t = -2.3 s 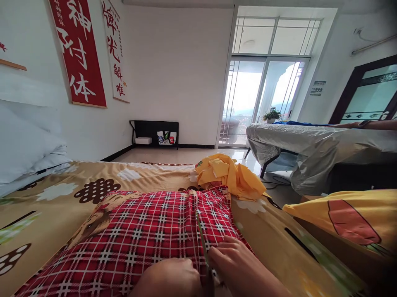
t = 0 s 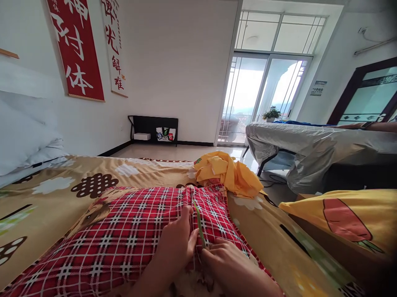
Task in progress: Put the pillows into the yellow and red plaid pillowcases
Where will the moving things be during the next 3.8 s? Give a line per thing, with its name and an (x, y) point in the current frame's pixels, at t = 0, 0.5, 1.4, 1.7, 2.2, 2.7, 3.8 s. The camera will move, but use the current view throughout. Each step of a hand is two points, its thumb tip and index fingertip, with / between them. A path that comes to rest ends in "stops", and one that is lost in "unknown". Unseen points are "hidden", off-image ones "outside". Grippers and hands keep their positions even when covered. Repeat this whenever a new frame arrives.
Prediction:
red plaid pillow: (152, 242) (153, 241) (145, 244) (145, 245) (147, 241) (153, 239) (150, 244)
left hand: (195, 231)/(195, 223) (190, 286)/(198, 282) (186, 293)/outside (196, 260)/(194, 260) (198, 274)/(197, 272) (203, 263)/(203, 259) (205, 236)/(202, 251)
right hand: (211, 272)/(207, 274) (205, 283)/(209, 292) (207, 281)/(203, 287) (213, 291)/(204, 291) (209, 271)/(208, 281) (213, 256)/(211, 267) (210, 274)/(203, 272)

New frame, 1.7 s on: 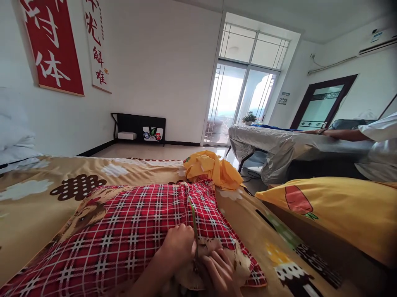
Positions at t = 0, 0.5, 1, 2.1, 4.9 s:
red plaid pillow: (146, 236) (149, 231) (154, 228) (154, 232) (169, 264)
left hand: (193, 241)/(190, 242) (196, 252)/(194, 252) (199, 243)/(199, 241) (200, 220)/(198, 233) (8, 287)/(17, 294)
right hand: (208, 263)/(200, 265) (205, 247)/(204, 255) (208, 234)/(206, 243) (207, 246)/(201, 247) (269, 254)/(280, 269)

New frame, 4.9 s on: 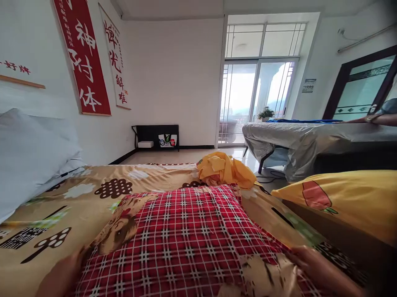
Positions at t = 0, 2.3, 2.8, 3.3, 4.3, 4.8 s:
red plaid pillow: (185, 246) hidden (180, 243) (188, 220) (185, 225) (185, 223)

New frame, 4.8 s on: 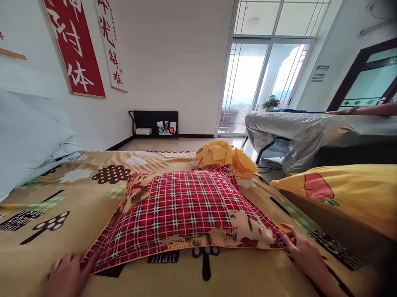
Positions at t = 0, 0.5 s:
left hand: (95, 253)/(86, 259) (107, 224)/(108, 212)
right hand: (279, 232)/(274, 225) (273, 218)/(263, 209)

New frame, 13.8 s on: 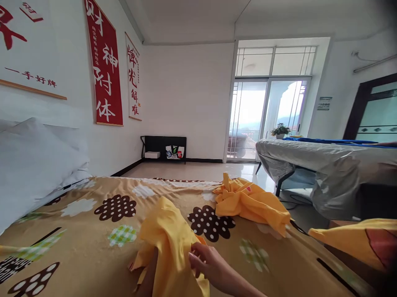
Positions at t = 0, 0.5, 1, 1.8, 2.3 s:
yellow pillowcase: (171, 252) (213, 246) (225, 243) (217, 259) (225, 263)
right hand: (187, 252)/(191, 262) (249, 220)/(249, 225) (269, 220)/(268, 219) (213, 291)/(201, 249) (224, 269)/(213, 233)

